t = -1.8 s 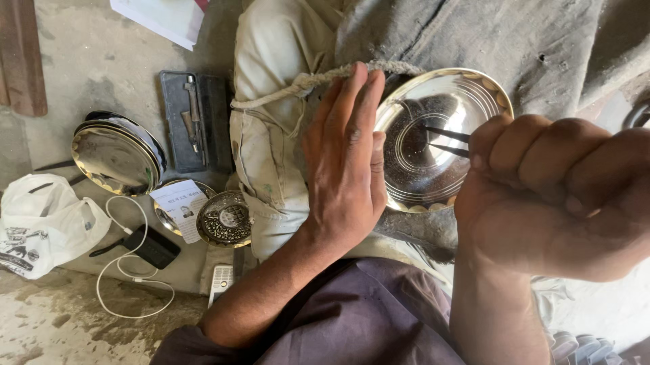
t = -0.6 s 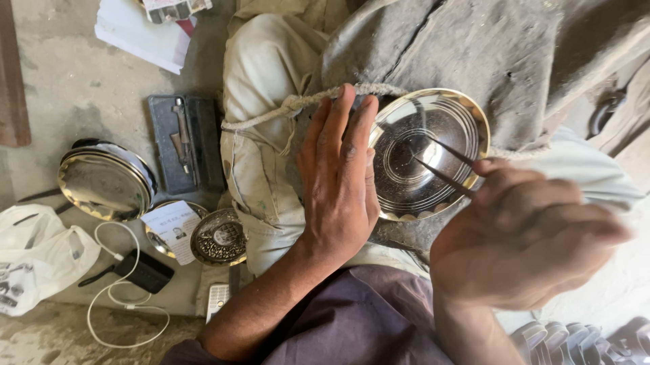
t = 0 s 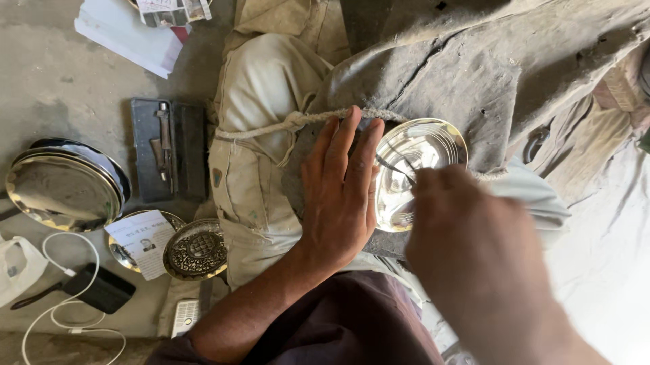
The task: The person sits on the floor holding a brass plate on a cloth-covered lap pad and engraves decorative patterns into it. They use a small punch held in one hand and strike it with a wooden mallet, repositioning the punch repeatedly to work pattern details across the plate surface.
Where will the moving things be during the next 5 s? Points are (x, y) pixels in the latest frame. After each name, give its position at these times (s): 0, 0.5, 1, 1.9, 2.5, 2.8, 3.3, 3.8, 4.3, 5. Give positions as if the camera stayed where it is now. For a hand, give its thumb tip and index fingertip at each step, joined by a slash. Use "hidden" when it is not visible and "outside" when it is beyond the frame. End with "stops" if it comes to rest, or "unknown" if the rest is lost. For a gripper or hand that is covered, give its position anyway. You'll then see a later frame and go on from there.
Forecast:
dark metal divider compass: (410, 178) (431, 189) (434, 197) (424, 192) (419, 183) (420, 183) (462, 215) (421, 207) (439, 193) (437, 208)
left hand: (375, 166)/(375, 124) (379, 170)/(377, 128) (378, 173)/(378, 132) (361, 163)/(361, 119) (348, 204)/(365, 174) (352, 204)/(368, 174) (363, 192)/(355, 156) (371, 185)/(369, 147) stops
right hand: (436, 215)/(437, 200) (479, 207)/(460, 191) (467, 225)/(443, 207) (504, 261)/(466, 246) (553, 206)/(494, 219) (551, 207)/(500, 221) (473, 233)/(491, 205) (425, 227)/(414, 209) (457, 214)/(419, 196) (434, 212)/(407, 217)

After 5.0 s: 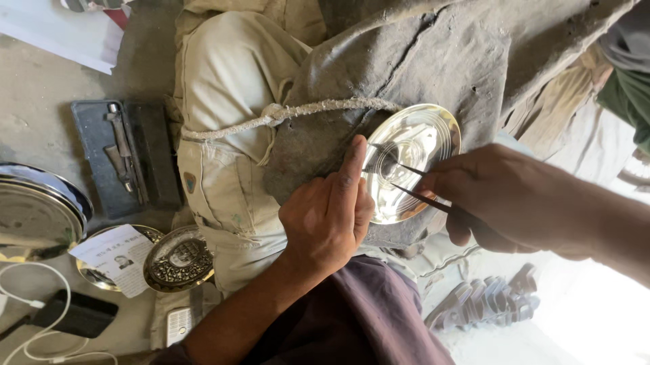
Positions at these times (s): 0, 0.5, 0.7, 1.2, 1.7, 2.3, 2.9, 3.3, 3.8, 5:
shiny brass plate with scribed rings: (409, 163) (402, 160) (406, 164) (395, 160) (399, 160) (401, 160) (407, 160) (407, 159) (408, 160) (394, 151)
dark metal divider compass: (427, 190) (402, 182) (404, 179) (407, 171) (410, 162) (411, 160) (434, 187) (412, 184) (421, 164) hidden
left hand: (361, 175)/(357, 136) (351, 176)/(343, 138) (392, 174)/(420, 158) (380, 161)/(401, 140) (341, 147)/(342, 112) (345, 150)/(349, 114) (361, 149)/(362, 105) (365, 148)/(368, 101) (368, 148)/(369, 103) (331, 152)/(331, 117)
right hand: (425, 194)/(397, 200) (403, 216)/(403, 196) (450, 199)/(419, 177) (564, 189)/(464, 216) (535, 160)/(481, 198) (534, 160)/(481, 198) (455, 204)/(458, 181) (428, 224)/(413, 208) (441, 194)/(435, 174) (430, 183)/(442, 159)

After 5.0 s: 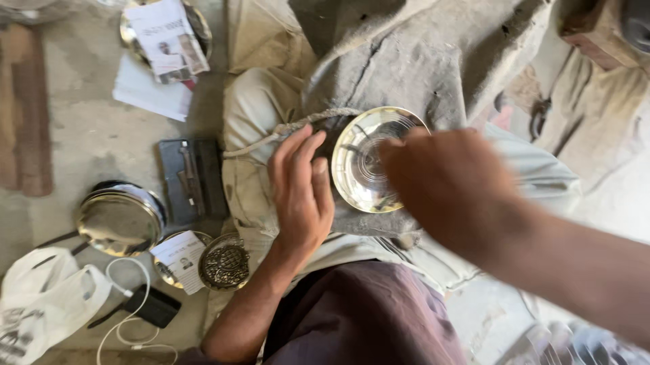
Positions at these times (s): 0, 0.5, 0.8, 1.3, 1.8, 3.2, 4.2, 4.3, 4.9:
shiny brass plate with scribed rings: (382, 159) (382, 159) (382, 159) (382, 159) (382, 159) (382, 159) (382, 159) (382, 159) (479, 18)
dark metal divider compass: hidden hidden hidden (258, 279) (194, 302) hidden (199, 312) stops
small metal engraving punch: hidden hidden hidden hidden hidden hidden (386, 245) (375, 227) (415, 238)
pale rough stone block: outside outside outside outside outside outside outside outside (472, 221)
worn grey cloth: (401, 71) (401, 71) (401, 71) (401, 71) (401, 71) (401, 71) (393, 56) (400, 54) (451, 68)
knotted rope: (315, 118) (315, 118) (315, 118) (315, 118) (315, 118) (315, 118) (315, 118) (315, 118) (333, 114)
left hand: (324, 158)/(320, 131) (137, 254)/(121, 242) (189, 236)/(181, 222) (251, 246)/(275, 224) (196, 278)/(167, 278) (216, 213)/(179, 187) (386, 224)/(394, 213) (383, 214)/(388, 206) (458, 57)/(458, 39)

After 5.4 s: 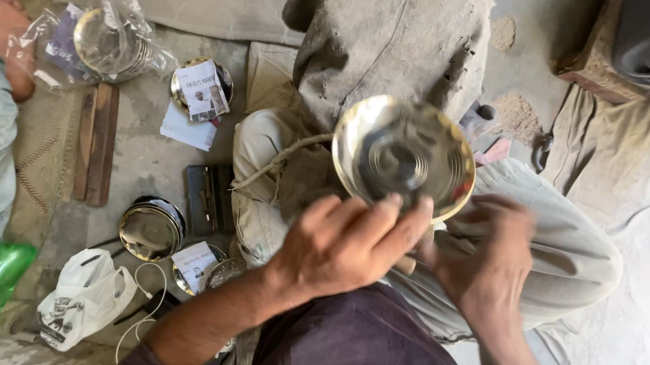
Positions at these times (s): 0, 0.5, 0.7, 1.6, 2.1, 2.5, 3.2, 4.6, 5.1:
shiny brass plate with scribed rings: (403, 160) (388, 171) (411, 156) (428, 84) (386, 144) (384, 140) (379, 167) (362, 157) (367, 147)
small metal engraving punch: (403, 265) (387, 261) (396, 268) hidden hidden hidden (325, 163) (328, 219) (268, 221)
worn grey cloth: (391, 71) (387, 82) (385, 71) (365, 146) (384, 79) (378, 89) (371, 100) stops
knotted rope: (305, 142) (308, 141) (310, 143) (334, 171) (350, 183) (381, 207) stops
left hand: (414, 235)/(421, 202) (388, 235)/(405, 216) (400, 254)/(407, 232) (341, 234)/(351, 220) (322, 199)/(328, 185) unknown
right hand: (401, 240)/(450, 193) (482, 193)/(447, 197) (469, 131)/(456, 159) (487, 96)/(456, 87) (424, 131)/(417, 137) (421, 122)/(408, 136) (418, 180)/(432, 171) (461, 174)/(469, 163) (452, 49)/(463, 38)

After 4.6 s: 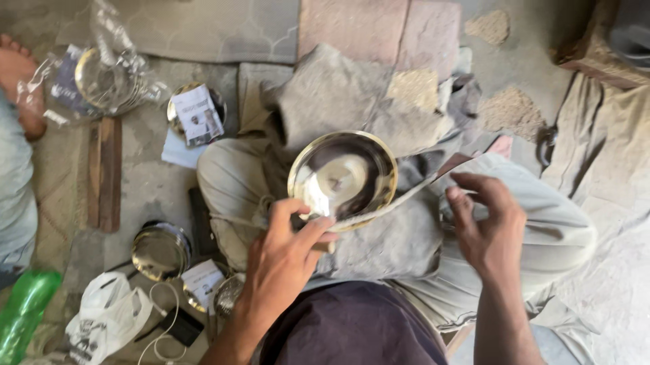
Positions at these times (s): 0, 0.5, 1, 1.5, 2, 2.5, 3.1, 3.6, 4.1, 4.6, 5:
small metal engraving punch: (318, 239) (258, 246) (273, 104) (436, 188) (429, 195) (428, 200) (443, 201) (443, 186) hidden hidden hidden
small rectangular whetstone: hidden hidden (451, 109) (420, 99) (416, 140) (417, 136) (424, 136) (428, 140) (439, 138) (450, 148) (450, 144)
left hand: (316, 244)/(326, 225) (277, 220)/(266, 207) (292, 120)/(276, 85) (436, 137)/(460, 124) (398, 168)/(429, 111) (400, 142)/(434, 105) (403, 119)/(436, 93) (406, 130)/(438, 91) (411, 121)/(441, 84) (418, 119)/(453, 98) (422, 120)/(461, 95)
right hand: (449, 185)/(458, 173) (439, 51)/(450, 39) (439, 106)/(480, 102) (443, 229)/(455, 200) (429, 211)/(436, 188) (426, 215)/(436, 192) (437, 215)/(451, 190) (454, 196)/(455, 181) (448, 168)/(447, 152) (447, 166)/(450, 156) (452, 168)/(457, 160)

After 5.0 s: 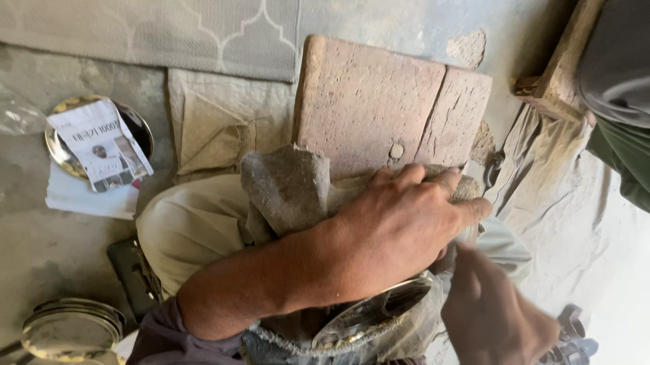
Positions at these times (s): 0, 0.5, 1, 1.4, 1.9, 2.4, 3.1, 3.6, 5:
small metal engraving punch: hidden hidden hidden hidden hidden hidden (473, 314) (442, 300) (352, 318)
worn grey cloth: (300, 193) (300, 193) (300, 193) (300, 193) (300, 193) (300, 193) (354, 219) (355, 288) (355, 288)
left hand: (446, 226)/(487, 200) (450, 227)/(482, 200) (451, 236)/(477, 202) (453, 242)/(473, 205) (456, 249)/(470, 207) (454, 246)/(472, 200) (308, 290)/(309, 278) outside (356, 327)/(354, 307)
right hand: (462, 264)/(469, 258) (469, 261)/(474, 258) (475, 258)/(476, 260) (481, 259)/(481, 260) (480, 263)/(485, 263) (482, 261)/(483, 255) (465, 316)/(476, 301) (467, 291)/(474, 284) (473, 322)/(495, 289)

